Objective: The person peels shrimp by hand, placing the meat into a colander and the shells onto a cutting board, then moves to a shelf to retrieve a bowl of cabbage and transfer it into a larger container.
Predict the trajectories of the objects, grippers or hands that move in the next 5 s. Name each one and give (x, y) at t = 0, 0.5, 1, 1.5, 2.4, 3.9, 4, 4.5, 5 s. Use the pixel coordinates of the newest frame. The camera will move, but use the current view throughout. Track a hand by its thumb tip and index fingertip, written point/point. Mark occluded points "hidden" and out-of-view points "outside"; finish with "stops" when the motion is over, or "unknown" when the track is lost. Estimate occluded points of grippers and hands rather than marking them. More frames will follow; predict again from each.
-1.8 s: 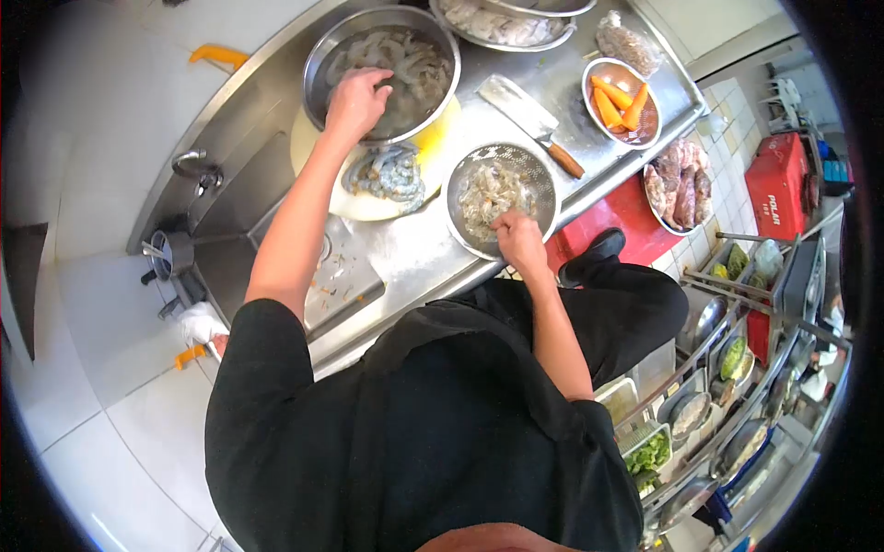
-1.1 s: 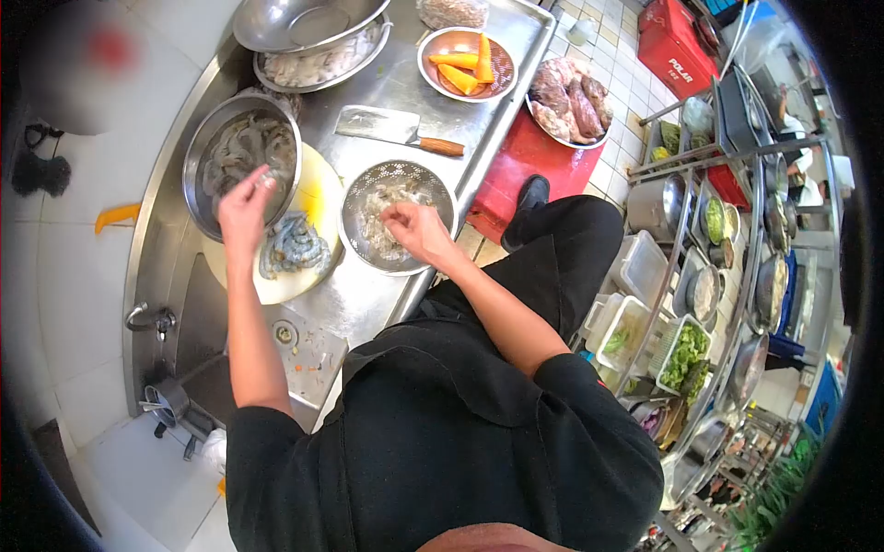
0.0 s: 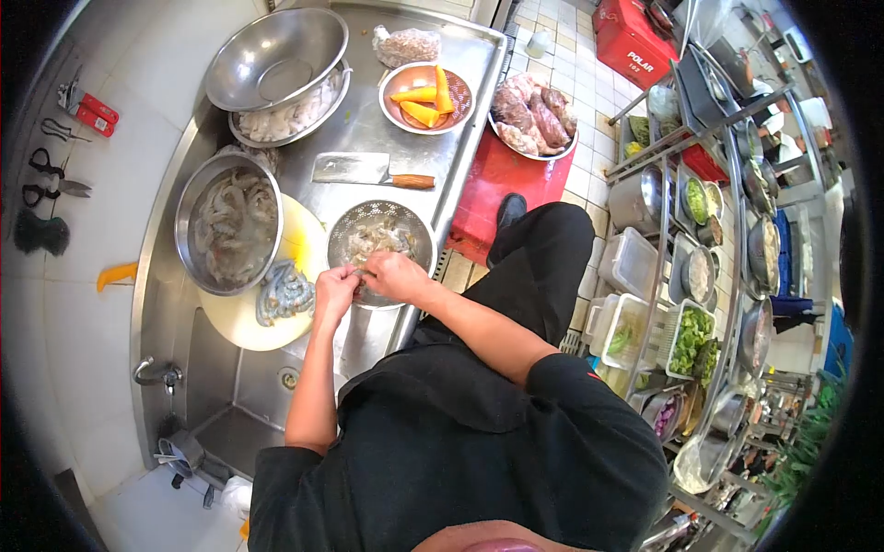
raw shrimp: (358, 277) (355, 267) (360, 281) (330, 264) (361, 269) (386, 278) (385, 278) (342, 285) hidden
left hand: (357, 277)/(363, 274) (349, 270)/(350, 262) (357, 277)/(363, 270) (333, 265)/(330, 254) (361, 271)/(354, 261) (389, 274)/(394, 265) (387, 279)/(392, 265) (346, 293)/(343, 277) (303, 305)/(285, 282)
right hand: (370, 277)/(371, 272) (369, 259)/(365, 262) (372, 274)/(367, 281) (386, 278)/(386, 271) (374, 272)/(379, 274) (404, 275)/(410, 274) (401, 273)/(408, 272) (407, 250)/(416, 253) (413, 276)/(420, 273)

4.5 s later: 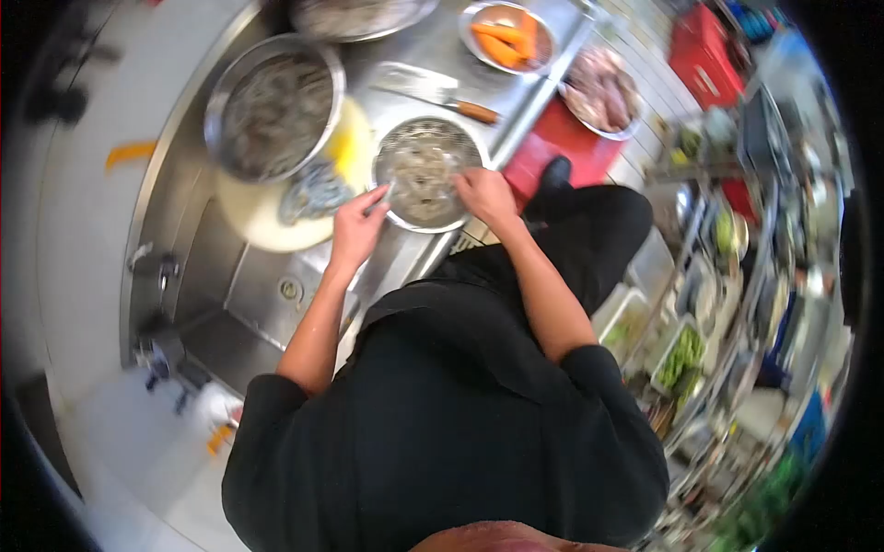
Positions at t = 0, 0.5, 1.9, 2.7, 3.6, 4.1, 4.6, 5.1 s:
left hand: (385, 207)/(384, 189) (329, 211)/(315, 184) (558, 270)/(564, 253) (583, 225)/(577, 225) (578, 225)/(575, 226) (613, 202)/(609, 202) (681, 203)/(679, 198) (834, 219)/(830, 218)
right hand: (457, 178)/(465, 184) (457, 206)/(464, 206) (706, 360)/(709, 354) unknown

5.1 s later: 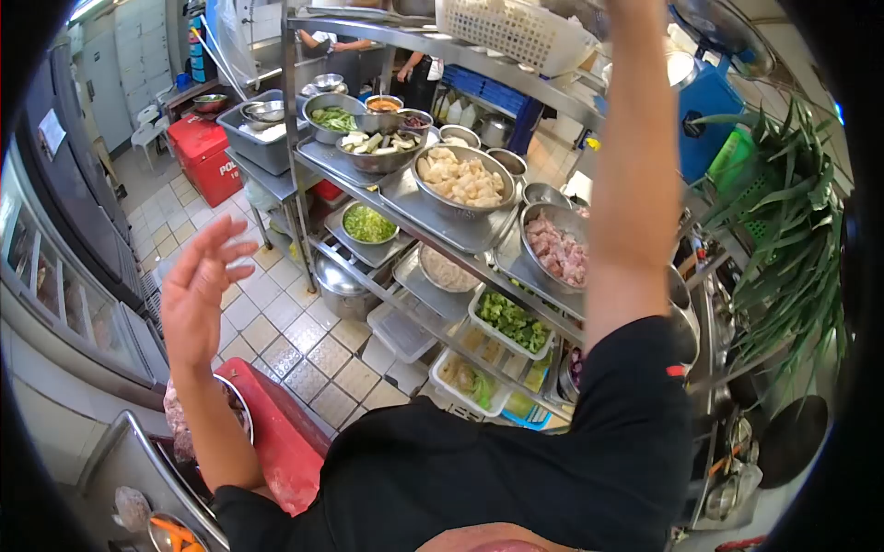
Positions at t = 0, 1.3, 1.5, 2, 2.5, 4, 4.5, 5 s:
steel bowl of chopped cabbage: hidden (263, 297) (258, 287) (262, 273) (285, 264) (337, 201) (360, 200) (360, 201)
steel bowl of chopped green vegetables: (369, 224) (369, 224) (369, 224) (369, 224) (376, 244) (370, 241) stops
small steel bowl of pale yellow pieces: hidden hidden hidden (394, 196) (394, 196) (410, 205) (394, 197) (368, 183)
left hand: (188, 238)/(221, 201) (259, 342)/(256, 331) (254, 329)/(253, 320) (249, 304)/(252, 299) (276, 288)/(279, 284) (325, 213)/(327, 210) (354, 212)/(350, 211) (329, 225)/(327, 222)
right hand: outside (333, 273)/(331, 272) (362, 262)/(362, 268) (380, 243)/(383, 255) (392, 261)/(398, 263) (406, 216)/(409, 214) (395, 216)/(393, 217) (371, 197)/(369, 198)

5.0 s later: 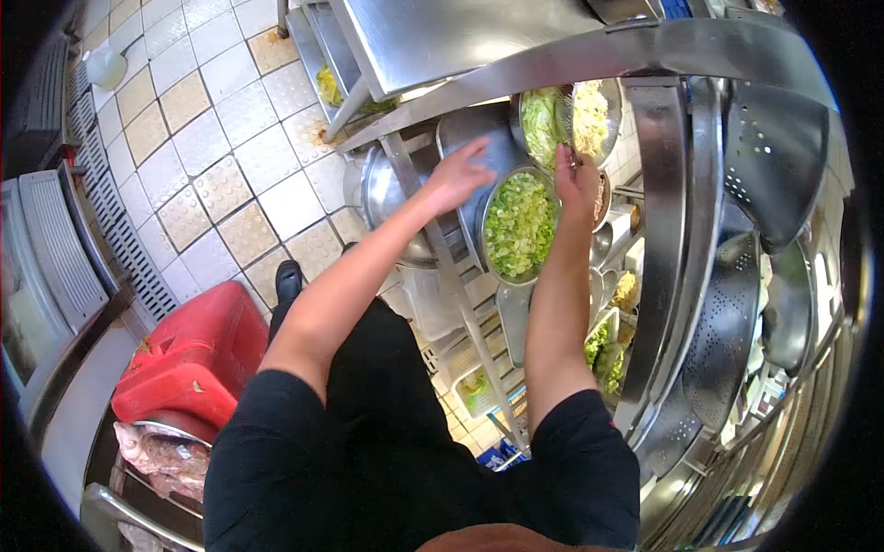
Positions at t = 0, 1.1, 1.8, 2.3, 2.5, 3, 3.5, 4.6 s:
heap of shrimp shells: hidden hidden hidden outside outside outside outside (391, 551)
small steel bowl of pale yellow pieces: (593, 121) hidden hidden (621, 234) stops
left hand: (491, 179)/(479, 143) (290, 347)/(279, 316) (301, 491)/(292, 483) (355, 526)/(352, 524) (405, 527)/(406, 527) outside outside outside
right hand: (581, 154)/(575, 149) (488, 252)/(481, 252) (421, 369)/(417, 367) (395, 400)/(395, 401) (360, 439)/(360, 438) (349, 488)/(351, 489) (323, 535)/(326, 533) (345, 530)/(344, 526)

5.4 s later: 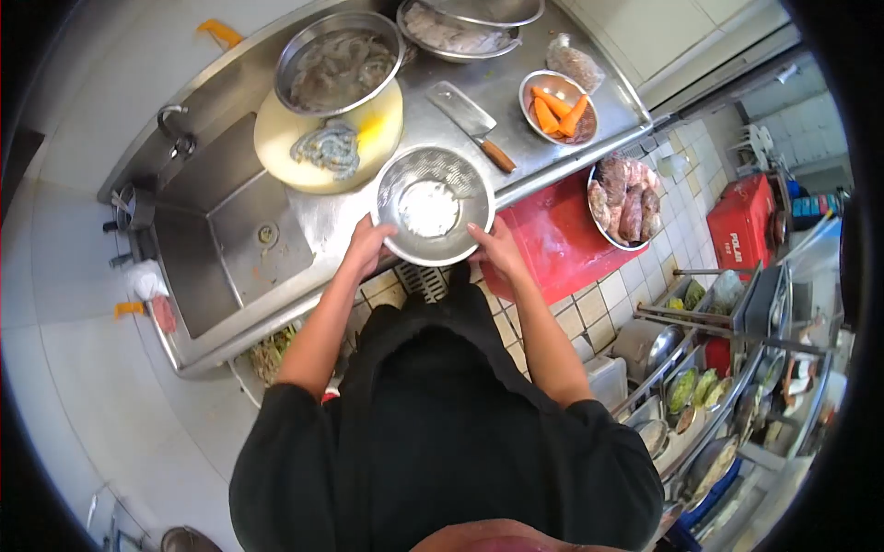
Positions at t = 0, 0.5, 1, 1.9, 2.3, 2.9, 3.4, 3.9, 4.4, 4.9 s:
perforated steel colander: (432, 206) (464, 157) (466, 158) (466, 158) (467, 162) (441, 177) (424, 184) stops
round pale yellow cutting board: (329, 127) (329, 127) (327, 131) (312, 143) stops
steel bowl of unpeeled shrimp: (338, 63) (338, 63) (339, 65) (337, 94) (317, 81) (315, 80) (321, 84) stops
pile of peeled blue-grey shrimp: (327, 148) (327, 148) (331, 152) (286, 171) stops
raw shrimp: hidden hidden hidden hidden hidden hidden hidden (387, 146) (395, 179) (395, 189)
left hand: (393, 231)/(392, 214) (295, 179)/(294, 182) (277, 145)/(258, 150) (256, 136)/(241, 124) (341, 140)/(344, 120) (334, 128)/(341, 111) (351, 81)/(350, 65) (391, 154)/(390, 137) (388, 174)/(393, 177) (397, 184)/(399, 190)
right hand: (476, 228)/(475, 223) (502, 145)/(514, 136) (384, 99)/(395, 90) (364, 176)/(367, 166) (426, 175)/(430, 169) (404, 219)/(405, 204) (404, 216)/(407, 202) (392, 164)/(394, 158) (410, 184)/(409, 180) (404, 190)/(405, 187)

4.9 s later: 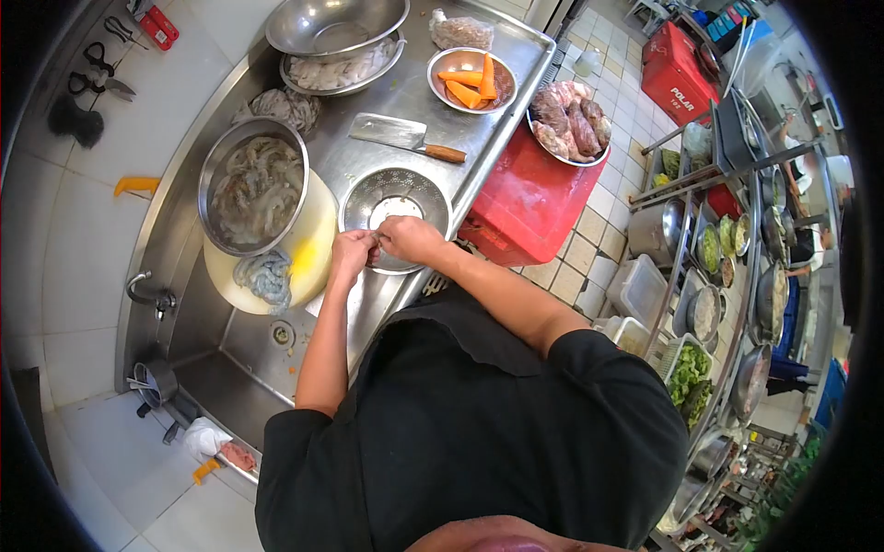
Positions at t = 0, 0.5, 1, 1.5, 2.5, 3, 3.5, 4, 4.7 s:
left hand: (375, 236)/(380, 239) (372, 241)/(378, 241) (371, 230)/(374, 225) (372, 235)/(375, 226) (393, 234)/(385, 228) (388, 243)/(386, 229) (379, 253)/(377, 238) stops
right hand: (385, 239)/(383, 234) (380, 245)/(383, 242) (386, 231)/(384, 241) (391, 236)/(392, 244) (389, 234)/(394, 234) (395, 231)/(395, 234) (408, 210)/(411, 211) (393, 232)/(388, 228) (405, 217)/(408, 218)

